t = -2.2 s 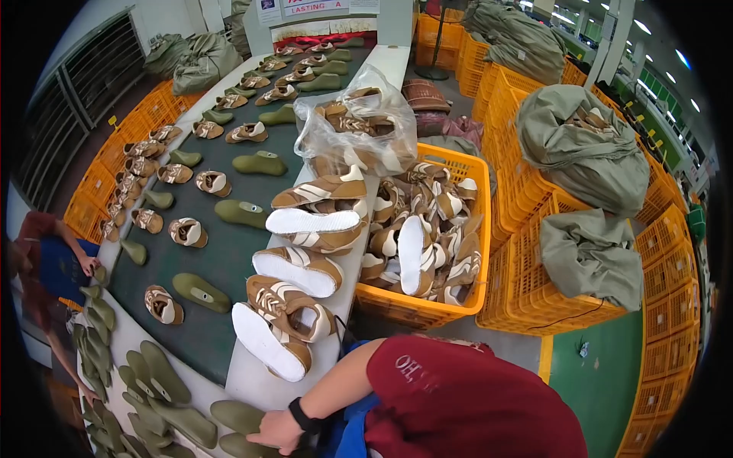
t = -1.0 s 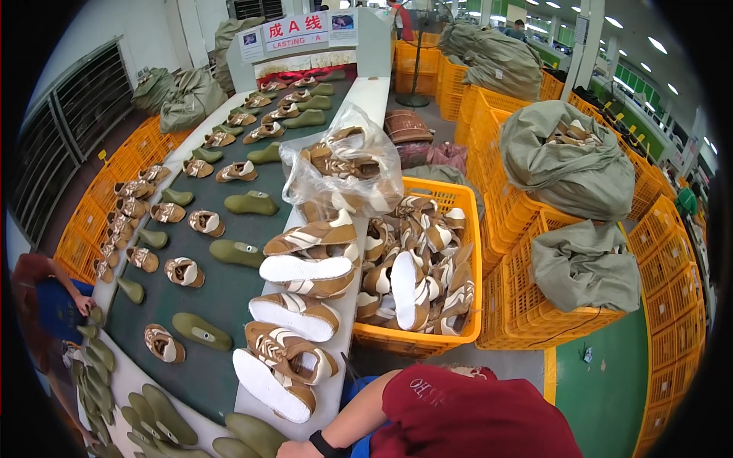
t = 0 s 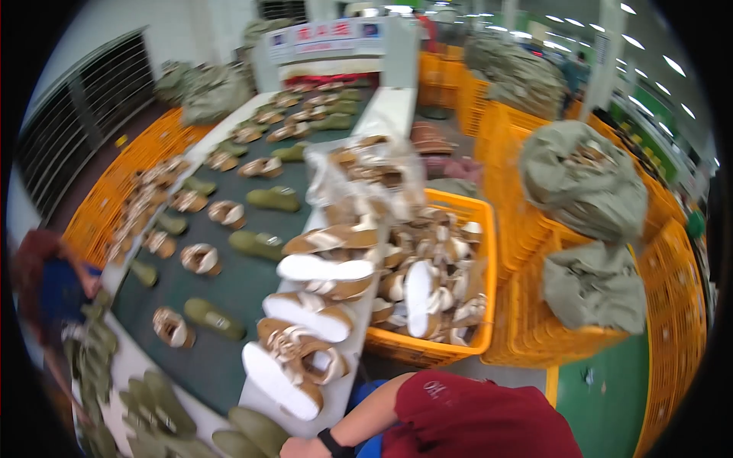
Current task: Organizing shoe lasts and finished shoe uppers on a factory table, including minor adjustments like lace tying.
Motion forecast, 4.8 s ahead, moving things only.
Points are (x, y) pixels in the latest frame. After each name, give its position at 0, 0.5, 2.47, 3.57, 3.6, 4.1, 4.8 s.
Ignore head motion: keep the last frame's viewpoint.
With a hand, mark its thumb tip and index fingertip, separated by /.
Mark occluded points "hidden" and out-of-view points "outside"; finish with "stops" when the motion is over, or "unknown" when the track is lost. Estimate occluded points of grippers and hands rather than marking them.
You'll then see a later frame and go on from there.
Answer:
green shoe last: (258, 429) (259, 435) (277, 445) (192, 363) stops
green shoe last: (236, 445) outside (255, 457) stops
right hand: outside outside/(287, 457) (310, 450)/(294, 443) (205, 371)/(197, 367) (205, 371)/(194, 366) (287, 396)/(277, 389) (319, 423)/(307, 411)

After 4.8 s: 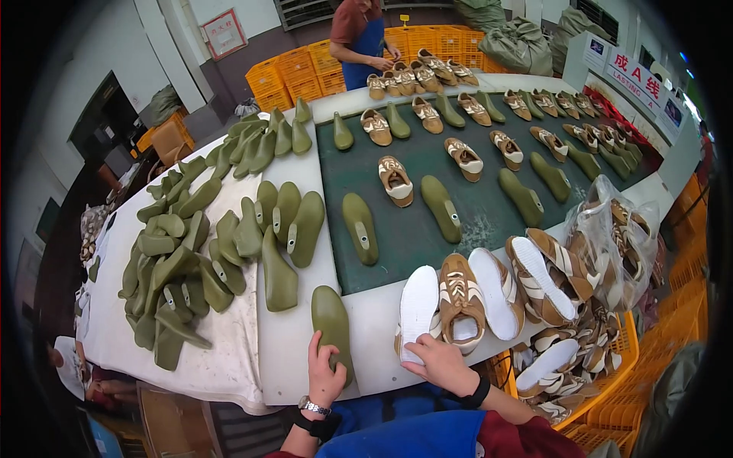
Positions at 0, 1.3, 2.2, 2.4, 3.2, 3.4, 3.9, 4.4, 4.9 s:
brown and white shoe upper: (418, 314) (369, 335) (385, 332) (387, 329) (387, 334) (384, 320) (382, 331) (381, 326) (381, 319)
left hand: (337, 364)/(335, 352) (372, 355)/(377, 328) (372, 352)/(369, 337) (370, 351)/(365, 337) (360, 348)/(356, 338) (364, 352)/(376, 336) (386, 371)/(381, 366) (367, 341)/(370, 316) (359, 336)/(361, 306)
right hand: (406, 366)/(410, 350) (394, 360)/(393, 324) (391, 356)/(396, 328) (391, 360)/(387, 342) (400, 365)/(386, 355) (398, 350)/(397, 330) (420, 330)/(428, 315) (399, 341)/(397, 319) (399, 330)/(388, 299)

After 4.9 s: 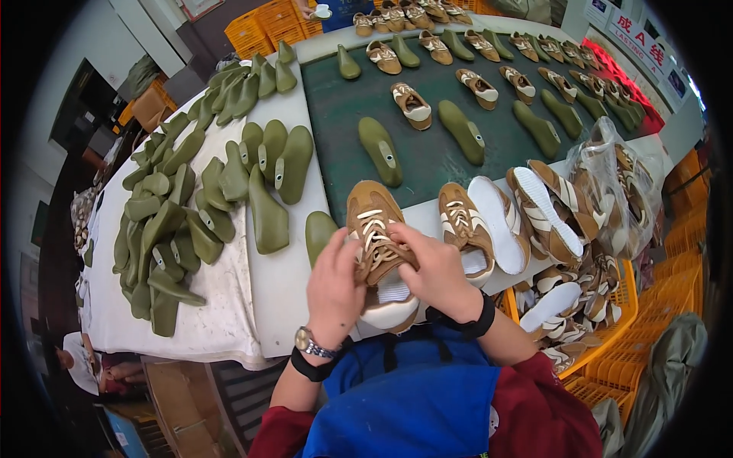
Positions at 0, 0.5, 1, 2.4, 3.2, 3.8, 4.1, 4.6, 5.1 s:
brown and white shoe upper: (380, 253) (382, 269) (331, 172) (357, 114) stops
green shoe last: (252, 144) (252, 144) (252, 144) (264, 229) (361, 246) (363, 244) (369, 243) (372, 236) (372, 236)
green shoe last: (268, 213) (268, 213) (268, 213) (268, 213) (259, 204) (293, 262) (298, 263) stops
left hand: (356, 275)/(357, 240) (392, 333)/(377, 306) (329, 212)/(319, 197) (243, 238)/(231, 229) (296, 237)/(275, 205) (308, 286)/(294, 256) (316, 287)/(298, 253) (232, 227)/(207, 209) (263, 306)/(240, 279)
right hand: (400, 266)/(386, 230) (391, 289)/(382, 265) (410, 305)/(407, 294) (412, 299)/(411, 295) (350, 287)/(349, 274) (355, 285)/(348, 262) (361, 286)/(355, 265) (356, 288)/(352, 271) (330, 288)/(328, 275)

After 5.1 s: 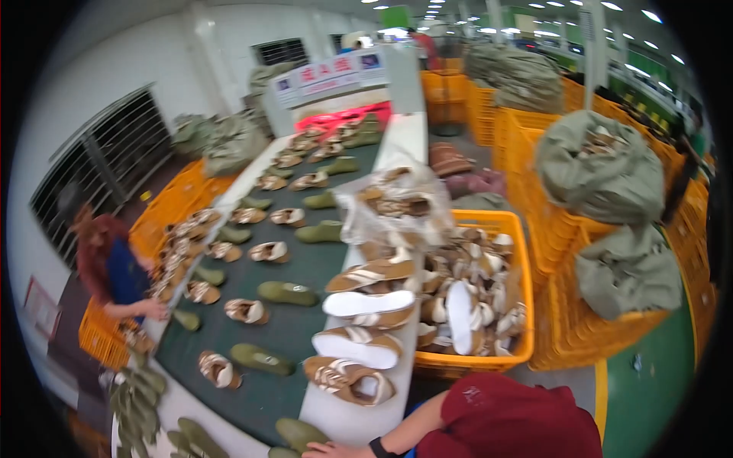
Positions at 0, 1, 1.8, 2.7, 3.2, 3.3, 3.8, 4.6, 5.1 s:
brown and white shoe upper: (348, 381) (348, 381) (348, 381) (348, 381) (348, 381) (348, 381) (348, 381) (348, 381) (349, 398)
green shoe last: (301, 434) (301, 434) (301, 434) (301, 434) (312, 432) (313, 434) (286, 419) (257, 409) (254, 403)
left hand: outside outside outside outside outside outside outside outside outside/(309, 449)
right hand: outside outside outside (346, 452)/(332, 449) (341, 457)/(327, 454) outside/(324, 454) (319, 439)/(297, 428) (291, 441)/(279, 432) (386, 423)/(381, 417)

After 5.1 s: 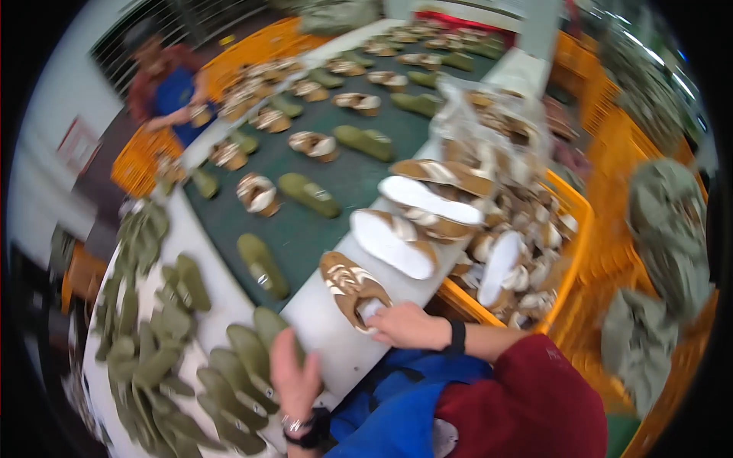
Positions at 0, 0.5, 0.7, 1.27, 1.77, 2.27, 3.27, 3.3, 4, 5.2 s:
brown and white shoe upper: (356, 293) (341, 325) (343, 327) (348, 331) (345, 332) (327, 338) (326, 352) (326, 352) (322, 351) (314, 353)
left hand: (315, 355)/(291, 332) (342, 340)/(333, 322) (333, 331)/(324, 321) (338, 338)/(332, 329) (330, 340)/(328, 329) (333, 343)/(328, 335) (328, 354)/(324, 349) (328, 354)/(323, 349) (336, 360)/(329, 349) (314, 356)/(307, 351)
right hand: (378, 337)/(377, 328) (359, 342)/(345, 328) (348, 334)/(340, 323) (342, 338)/(344, 331) (344, 342)/(349, 340) (340, 338)/(331, 324) (337, 355)/(321, 344) (338, 356)/(321, 345) (334, 358)/(327, 350) (329, 369)/(315, 356)

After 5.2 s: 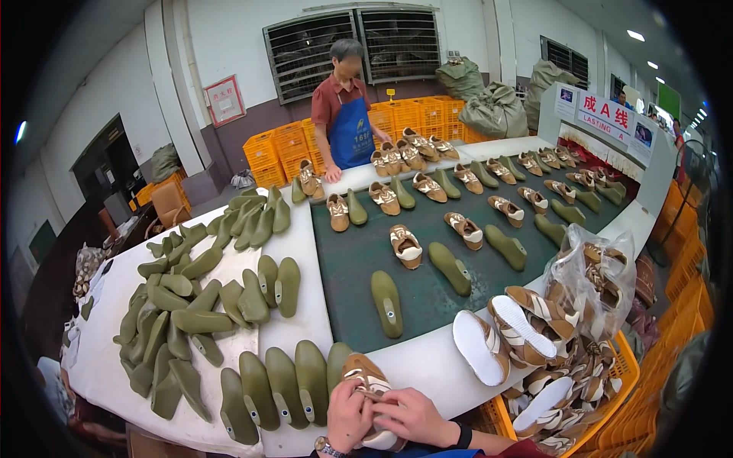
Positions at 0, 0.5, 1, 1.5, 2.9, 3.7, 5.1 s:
brown and white shoe upper: (373, 400) (361, 390) (382, 382) (370, 381) (357, 252) stops
green shoe last: (287, 286) (287, 286) (287, 286) (287, 286) (309, 289) (372, 324) (372, 324)
pair of brown and white shoe uppers: (310, 181) (310, 181) (310, 181) (310, 181) (310, 181) (303, 280) (320, 288)
left hand: (368, 402)/(365, 396) (368, 398)/(363, 392) (240, 449)/(211, 441) (261, 446)/(252, 436) (294, 421)/(275, 401) stops
right hand: (380, 416)/(377, 402) (375, 441)/(380, 430) (400, 409)/(406, 401) (393, 410)/(397, 395) (304, 296)/(300, 281) (293, 276)/(294, 244) (322, 304)/(319, 295)

